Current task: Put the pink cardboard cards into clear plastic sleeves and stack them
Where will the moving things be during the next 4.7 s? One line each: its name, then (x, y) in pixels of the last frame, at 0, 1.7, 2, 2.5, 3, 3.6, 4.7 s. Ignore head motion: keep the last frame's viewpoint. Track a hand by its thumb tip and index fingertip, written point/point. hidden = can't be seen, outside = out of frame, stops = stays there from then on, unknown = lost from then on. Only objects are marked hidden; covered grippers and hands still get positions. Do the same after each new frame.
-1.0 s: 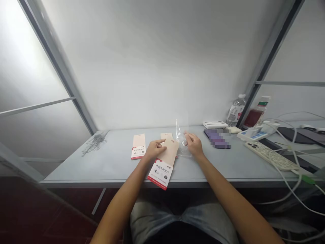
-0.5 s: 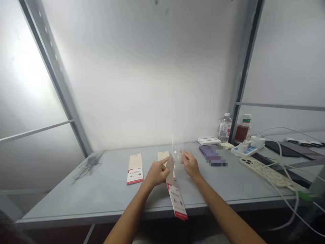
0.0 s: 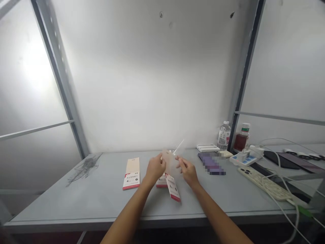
pink cardboard card: (172, 178) hidden (156, 165) (155, 167) (154, 163) (156, 164) (167, 163)
clear plastic sleeve: hidden (174, 162) (175, 159) (170, 161) (168, 164) stops

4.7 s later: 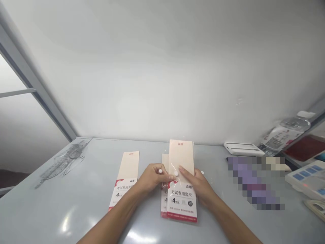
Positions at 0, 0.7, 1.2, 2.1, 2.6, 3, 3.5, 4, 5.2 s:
pink cardboard card: (182, 181) (183, 182) (181, 181) (181, 185) (179, 185) (175, 184) (174, 199) stops
clear plastic sleeve: (181, 181) (183, 182) (181, 181) (181, 185) (179, 185) (175, 184) (173, 199) stops
clear plastic sleeve: (211, 184) (211, 184) (211, 184) (211, 184) (211, 184) (211, 184) (208, 187) (197, 183) (195, 191)
left hand: (175, 175)/(167, 179) (175, 178)/(169, 180) (173, 171)/(165, 174) (176, 176)/(179, 179) (176, 176)/(177, 180) (167, 175)/(158, 181) (167, 171)/(161, 179) (181, 186)/(176, 172) (138, 167)/(126, 162)
right hand: (180, 168)/(174, 172) (182, 170)/(173, 171) (181, 171)/(174, 176) (180, 175)/(173, 178) (177, 176)/(172, 180) (198, 162)/(201, 171) (201, 169)/(211, 165) (195, 161)/(195, 170) (190, 162)/(184, 164)

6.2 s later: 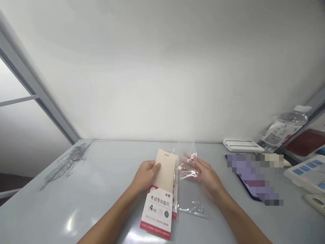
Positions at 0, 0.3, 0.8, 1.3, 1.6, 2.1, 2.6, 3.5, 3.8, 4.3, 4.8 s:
pink cardboard card: (161, 192) (161, 192) (159, 184) (157, 180) (157, 180) (153, 182) (154, 180) (158, 181) (163, 183) (177, 174) (179, 178)
clear plastic sleeve: (190, 180) (190, 178) (187, 181) (181, 181) (180, 182) (176, 183) (175, 186) (170, 183) (169, 184) (179, 175) (179, 178)
left hand: (164, 164)/(166, 173) (164, 163)/(167, 170) (161, 162)/(160, 169) (158, 158)/(157, 166) (157, 158)/(158, 162) (156, 157)/(157, 161) (155, 157)/(156, 161) (156, 158)/(160, 157) (159, 158)/(167, 160) (168, 167)/(172, 177) (171, 170)/(165, 176)
right hand: (193, 156)/(185, 154) (196, 154)/(186, 152) (191, 158)/(180, 158) (184, 162)/(174, 164) (182, 164)/(174, 164) (181, 166)/(172, 165) (181, 166)/(172, 166) (172, 171)/(165, 175) (174, 169)/(165, 177) (186, 162)/(175, 165) (180, 167)/(172, 168)

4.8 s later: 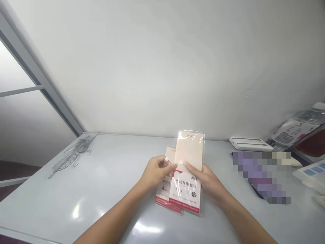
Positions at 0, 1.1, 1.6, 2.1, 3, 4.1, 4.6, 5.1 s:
pink cardboard card: (187, 172) (187, 163) (185, 167) (180, 174) (173, 176) (176, 178) (176, 177) (184, 175)
clear plastic sleeve: (188, 172) (187, 164) (184, 167) (180, 174) (173, 176) (176, 178) (176, 177) (184, 175)
left hand: (177, 165)/(171, 170) (178, 165)/(172, 171) (168, 154)/(173, 168) (176, 163)/(175, 174) (167, 164)/(156, 173) (168, 166)/(160, 174) (172, 166)/(166, 174) (181, 173)/(173, 159)
right hand: (187, 162)/(177, 163) (186, 163)/(180, 161) (185, 167)/(176, 165) (182, 174)/(174, 171) (184, 173)/(196, 186) (188, 167)/(198, 179) (184, 171)/(192, 182) (186, 164)/(188, 175)

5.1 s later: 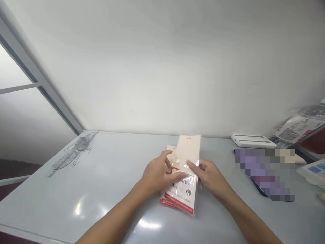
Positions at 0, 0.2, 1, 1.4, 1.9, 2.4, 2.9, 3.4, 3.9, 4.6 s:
pink cardboard card: (170, 163) (170, 163) (170, 163) (170, 163) (170, 163) (170, 163) (170, 163) (170, 163) (174, 176) (183, 175)
pink cardboard card: (184, 174) (185, 174) (183, 177) (183, 177) (184, 176) (189, 168) (177, 164) (138, 158) stops
clear plastic sleeve: (170, 163) (170, 163) (170, 163) (170, 163) (170, 163) (170, 163) (170, 163) (170, 163) (174, 176) (182, 175)
clear plastic sleeve: (184, 174) (185, 174) (183, 176) (182, 177) (183, 176) (189, 168) (191, 166) (215, 169) stops
left hand: (182, 171)/(174, 157) (176, 169)/(177, 166) (173, 171)/(174, 179) (171, 170)/(172, 176) (171, 164)/(172, 161) (174, 159)/(178, 163) (168, 153)/(166, 163) (134, 153)/(132, 153) (168, 169)/(164, 173) (172, 171)/(174, 177)
right hand: (187, 162)/(189, 173) (187, 162)/(188, 176) (186, 168)/(191, 185) (185, 168)/(190, 183) (186, 163)/(186, 175) (193, 158)/(185, 161) (194, 154)/(187, 163) (216, 158)/(219, 155) (208, 152)/(206, 155) (187, 170)/(191, 180)

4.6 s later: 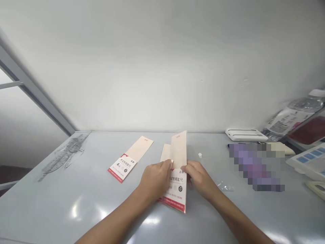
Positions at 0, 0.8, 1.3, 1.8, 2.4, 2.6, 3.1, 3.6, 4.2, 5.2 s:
pink cardboard card: (177, 172) (176, 173) (176, 173) (178, 169) (179, 163) (169, 160) (130, 158) (134, 157) (131, 158) (131, 158)
clear plastic sleeve: (177, 172) (176, 173) (175, 173) (177, 169) (179, 163) (184, 160) (210, 163) (207, 162) stops
pink card in clear sleeve: (166, 155) (166, 155) (166, 155) (166, 155) (166, 155) (166, 155) (166, 155) (166, 155) (167, 176) (177, 172)
left hand: (168, 168)/(169, 174) (168, 166)/(168, 174) (168, 164)/(169, 172) (163, 157)/(164, 149) (170, 157)/(170, 163) (162, 150)/(163, 157) (130, 150)/(124, 148) (147, 154)/(139, 147) (155, 174)/(160, 171) (168, 165)/(169, 169)
right hand: (182, 168)/(186, 178) (182, 172)/(185, 179) (180, 172)/(183, 178) (180, 160)/(178, 170) (181, 156)/(177, 160) (189, 151)/(186, 164) (210, 152)/(214, 152) (197, 150)/(194, 149) (180, 164)/(178, 169) (175, 164)/(176, 174)

